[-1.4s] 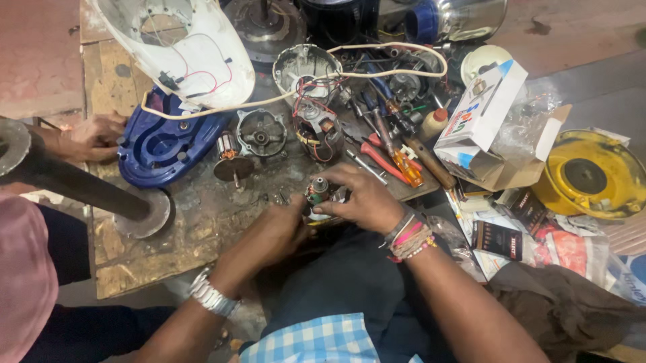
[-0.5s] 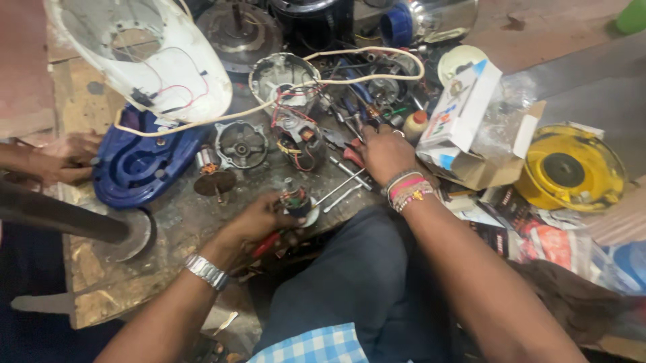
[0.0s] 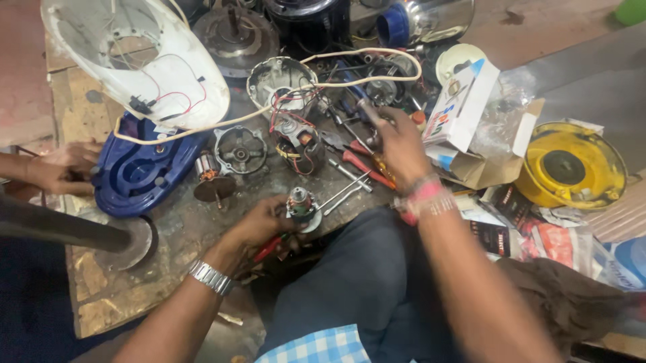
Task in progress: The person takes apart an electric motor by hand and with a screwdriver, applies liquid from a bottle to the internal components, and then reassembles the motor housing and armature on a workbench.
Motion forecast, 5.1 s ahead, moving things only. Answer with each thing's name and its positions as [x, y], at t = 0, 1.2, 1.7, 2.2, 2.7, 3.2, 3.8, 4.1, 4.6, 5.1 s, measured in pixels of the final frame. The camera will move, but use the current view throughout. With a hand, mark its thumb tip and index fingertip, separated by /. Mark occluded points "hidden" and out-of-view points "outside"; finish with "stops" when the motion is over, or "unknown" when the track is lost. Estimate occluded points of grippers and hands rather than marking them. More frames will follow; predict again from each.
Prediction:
motor armature with white fan: [301, 207] [293, 206] [294, 208] [294, 209] [291, 205] [290, 204] [299, 204] [302, 208] [376, 167] [373, 166]
steel rod tapping tool: [371, 114] [324, 186] [317, 169] [304, 177] [364, 185] [322, 193] [345, 182] [325, 188] [422, 146] [417, 140]
red and yellow handled screwdriver: [268, 248] [262, 242] [262, 242] [256, 242] [258, 244] [256, 245] [261, 239] [262, 243] [269, 289] [263, 306]
left hand: [302, 224]/[308, 209] [295, 222]/[303, 203] [294, 224]/[303, 206] [291, 230]/[303, 210] [291, 226]/[298, 212] [288, 228]/[300, 207] [293, 223]/[304, 207] [300, 228]/[305, 207] [256, 307]/[278, 290] [238, 324]/[271, 309]
right hand: [380, 122]/[376, 113] [329, 204]/[343, 196] [293, 191]/[308, 173] [295, 194]/[312, 184] [336, 204]/[350, 189] [328, 205]/[342, 206] [314, 200]/[327, 183] [308, 200]/[319, 187] [395, 145]/[395, 150] [390, 142]/[385, 147]

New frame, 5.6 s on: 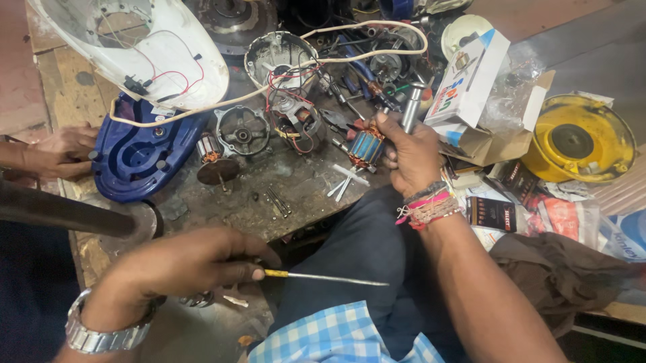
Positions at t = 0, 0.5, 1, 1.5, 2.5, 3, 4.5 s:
motor armature with white fan: [365, 147] [357, 150] [301, 191] [304, 187] [300, 177] [301, 177] [362, 170]
steel rod tapping tool: [410, 111] [399, 110] [312, 149] [311, 159] [331, 170] [379, 99] [364, 111]
red and yellow handled screwdriver: [277, 273] [275, 274] [263, 245] [254, 225] [263, 221] [262, 220] [173, 238]
left hand: [257, 278]/[275, 268] [257, 283]/[270, 271] [292, 219]/[293, 169] [299, 209]/[308, 186] [297, 199]/[305, 182] [297, 200]/[306, 186] [289, 199]/[280, 180]
right hand: [382, 117]/[382, 120] [373, 118]/[371, 116] [304, 181]/[295, 159] [312, 183]/[295, 160] [330, 176]/[346, 162] [373, 124]/[372, 106] [355, 179]/[357, 162]

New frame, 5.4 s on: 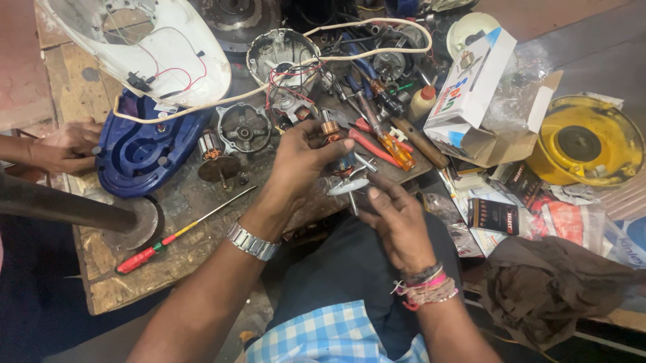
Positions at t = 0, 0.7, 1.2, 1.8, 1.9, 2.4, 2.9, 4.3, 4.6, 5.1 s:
motor armature with white fan: [340, 156] [383, 160] [376, 165] [372, 168] [372, 168] [375, 170] [373, 173] [358, 173] [359, 173] [349, 157]
left hand: [350, 145]/[342, 125] [314, 174]/[308, 166] [321, 168]/[322, 160] [318, 168]/[314, 170] [318, 169]/[315, 170] [321, 171]/[317, 168] [303, 168]/[294, 163] [318, 139]/[322, 142] [319, 140]/[323, 142] [343, 133]/[332, 105]
right hand: [374, 193]/[368, 176] [386, 185]/[392, 157] [384, 191]/[390, 158] [383, 194]/[390, 160] [383, 194]/[389, 160] [390, 195]/[390, 162] [387, 195]/[388, 164] [370, 197]/[376, 164] [371, 194]/[377, 163] [372, 181]/[357, 158]

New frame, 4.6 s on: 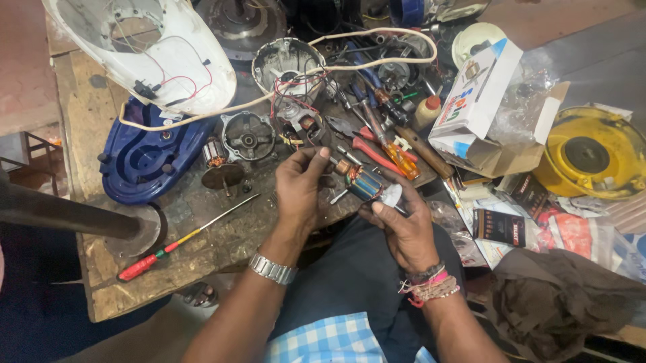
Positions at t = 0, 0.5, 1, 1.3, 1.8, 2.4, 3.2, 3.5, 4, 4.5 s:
motor armature with white fan: [364, 183] [355, 167] [371, 153] [378, 151] [370, 152] stops
motor stator housing with red wires: [302, 126] [302, 126] [302, 126] [301, 128] [315, 131] [313, 129] [312, 132] stops
left hand: [324, 149]/[328, 150] [349, 144]/[338, 115] [307, 130]/[302, 104] [306, 140]/[268, 86] [333, 156]/[282, 97] [332, 151]/[278, 93] [316, 178]/[291, 105] [314, 176]/[299, 109] [326, 163]/[299, 111] [327, 164]/[305, 107]
right hand: [376, 204]/[382, 172] [378, 191]/[362, 167] [386, 185]/[359, 163] [391, 184]/[363, 160] [384, 185]/[358, 161] stops

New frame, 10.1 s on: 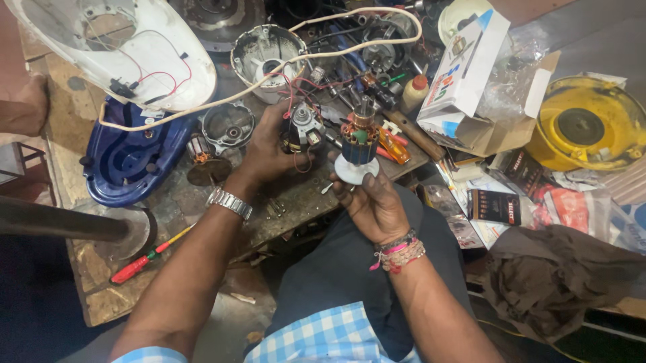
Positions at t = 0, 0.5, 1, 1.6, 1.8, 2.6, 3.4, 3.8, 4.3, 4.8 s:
motor armature with white fan: [359, 144] [361, 144] [362, 142] [361, 143] [363, 144] [359, 142] [350, 147] [354, 152] [356, 162] [357, 174]
motor stator housing with red wires: [303, 128] [302, 128] [304, 128] [291, 118] [305, 134] [307, 133] [335, 70] [350, 93] [354, 105] [356, 124]
left hand: [309, 160]/[295, 100] [318, 154]/[292, 95] [316, 158]/[290, 94] [306, 136]/[280, 98] [289, 127]/[294, 115] [274, 105]/[301, 103] [354, 90]/[314, 2] [371, 127]/[336, 35] [374, 139]/[343, 45] [371, 160]/[345, 70]

